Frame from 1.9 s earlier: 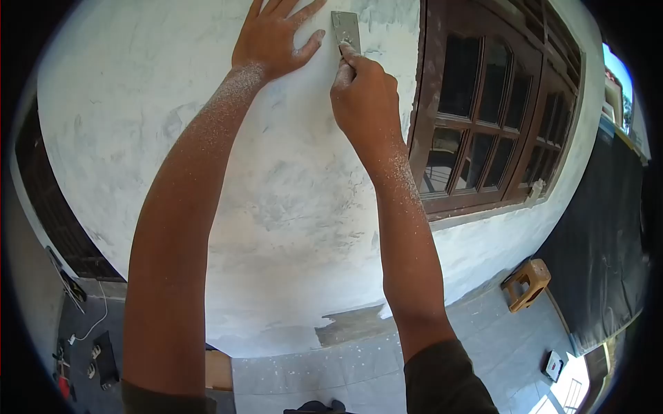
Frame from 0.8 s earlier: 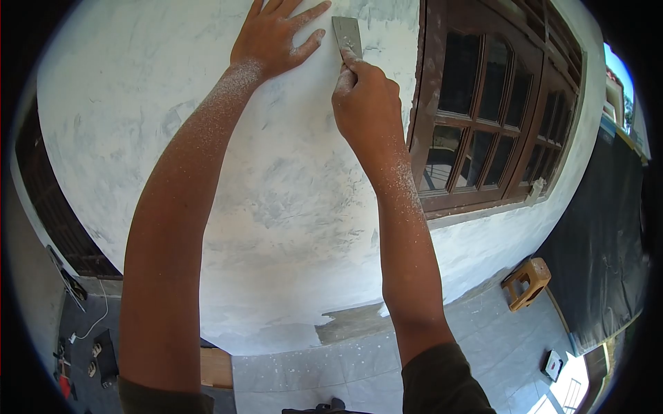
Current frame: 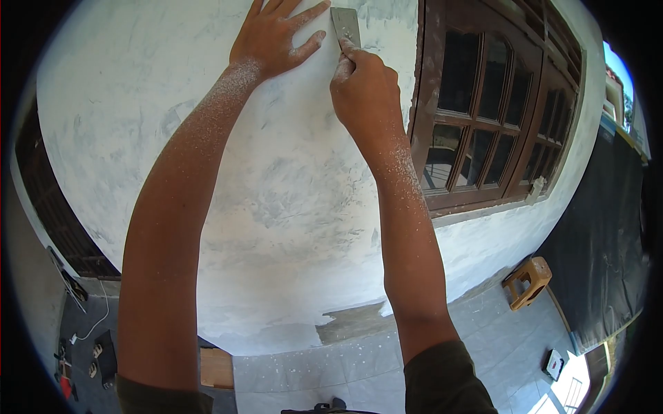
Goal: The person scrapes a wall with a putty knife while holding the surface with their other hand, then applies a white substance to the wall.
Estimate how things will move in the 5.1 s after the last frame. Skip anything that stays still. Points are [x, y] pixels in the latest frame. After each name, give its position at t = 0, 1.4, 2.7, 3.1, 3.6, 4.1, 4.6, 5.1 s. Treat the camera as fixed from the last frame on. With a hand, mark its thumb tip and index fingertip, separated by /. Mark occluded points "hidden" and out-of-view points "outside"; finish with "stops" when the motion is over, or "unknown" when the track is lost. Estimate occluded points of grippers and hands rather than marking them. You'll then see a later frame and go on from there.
metal putty knife: [347, 36] [349, 29] [348, 25] [347, 33] [348, 23] [346, 34] [348, 20] [346, 32]
right hand: [346, 70]/[345, 58] [347, 59]/[346, 45] [348, 51]/[346, 41] [345, 58]/[345, 48] [347, 47]/[344, 36] [347, 63]/[345, 49] [346, 46]/[349, 30] [345, 58]/[346, 44]

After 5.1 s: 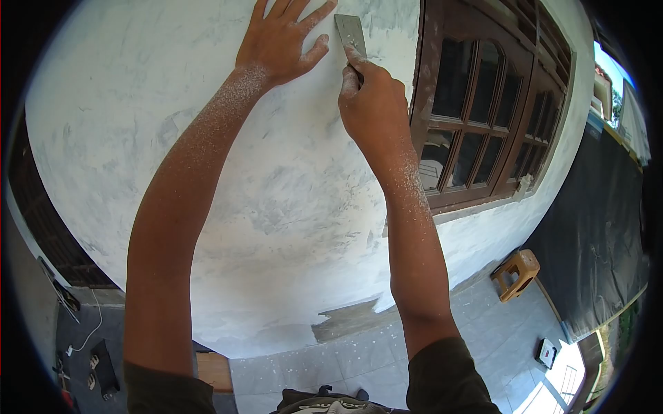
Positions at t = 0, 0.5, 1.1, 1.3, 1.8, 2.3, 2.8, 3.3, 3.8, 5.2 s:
metal putty knife: [352, 42] [353, 26] [353, 25] [352, 38] [355, 20] [353, 34] [357, 20] [354, 31] stops
right hand: [351, 70]/[351, 54] [351, 55]/[351, 42] [349, 52]/[350, 40] [349, 66]/[350, 52] [351, 49]/[351, 37] [349, 58]/[350, 43] [355, 51]/[355, 37] [351, 56]/[351, 42] [352, 58]/[353, 44] [352, 50]/[354, 36]

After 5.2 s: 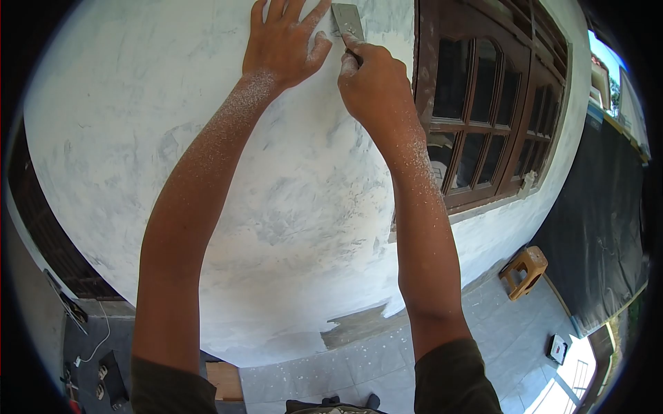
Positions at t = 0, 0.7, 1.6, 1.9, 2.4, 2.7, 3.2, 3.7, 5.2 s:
metal putty knife: [350, 32] [351, 24] [364, 53] [374, 48] [368, 27] [373, 31] stops
right hand: [348, 56]/[350, 42] [347, 52]/[349, 38] [369, 81]/[365, 61] [386, 79]/[378, 56] [393, 66]/[378, 44] [394, 67]/[381, 45] [399, 62]/[383, 43] [402, 67]/[388, 53] [397, 59]/[384, 43]

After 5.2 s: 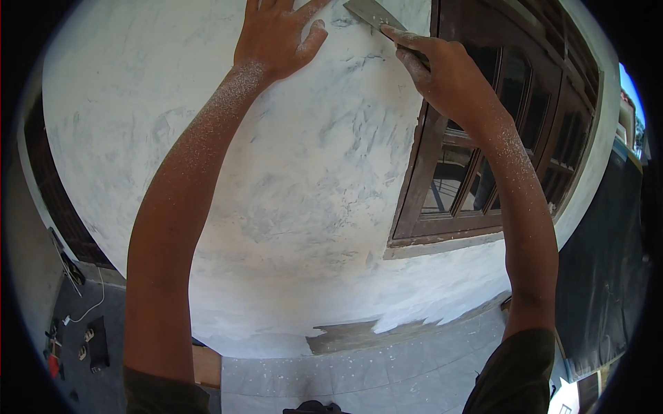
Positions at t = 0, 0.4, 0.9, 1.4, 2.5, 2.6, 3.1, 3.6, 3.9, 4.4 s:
metal putty knife: [381, 22] [387, 38] [375, 14] [383, 40] [385, 19] [377, 14] [390, 19] [376, 11] [373, 6] [392, 25]
right hand: [405, 55]/[392, 37] [400, 71]/[391, 54] [398, 54]/[388, 37] [396, 74]/[389, 56] [416, 46]/[399, 29] [415, 45]/[398, 28] [418, 42]/[395, 23] [412, 41]/[394, 22] [410, 38]/[395, 19] [422, 54]/[406, 36]

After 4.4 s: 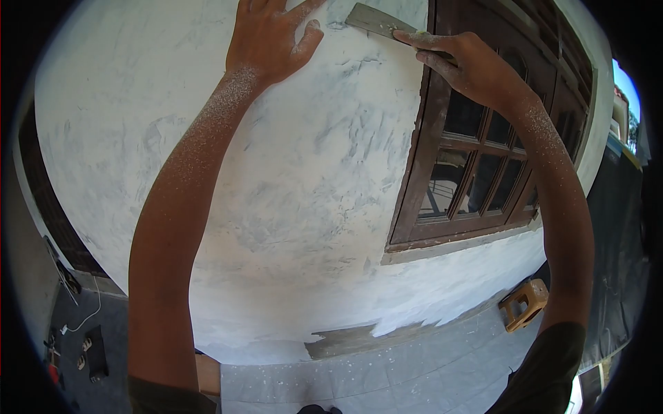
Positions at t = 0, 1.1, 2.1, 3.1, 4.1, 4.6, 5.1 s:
metal putty knife: [388, 27] [375, 12] [362, 42] [339, 24] [341, 27] [339, 1] [335, 23]
left hand: [306, 25]/outside [309, 21]/outside [308, 23]/outside [313, 17]/outside stops
right hand: [419, 56]/[403, 38] [423, 37]/[397, 24] [375, 83]/[365, 57] [337, 57]/[341, 39] [333, 54]/[344, 41] [334, 31]/[338, 19] [329, 52]/[338, 35]

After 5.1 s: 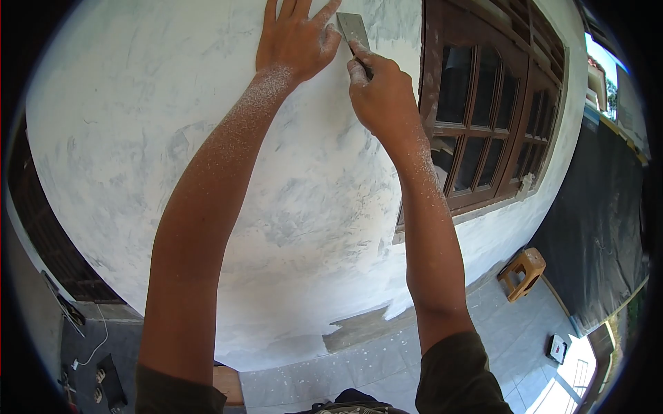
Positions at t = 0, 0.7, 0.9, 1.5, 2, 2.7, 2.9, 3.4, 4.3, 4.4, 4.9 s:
metal putty knife: [356, 39] [357, 39] [358, 31] [359, 25] [355, 30] [356, 17] [356, 39] [361, 16] [360, 30] [359, 40] [355, 14]
right hand: [355, 65]/[356, 49] [352, 58]/[357, 43] [353, 54]/[357, 40] [358, 54]/[357, 38] [351, 52]/[355, 33] [353, 48]/[354, 30] [353, 63]/[355, 46] [359, 46]/[360, 34] [357, 55]/[356, 39] [354, 67]/[353, 53] [351, 39]/[351, 23]

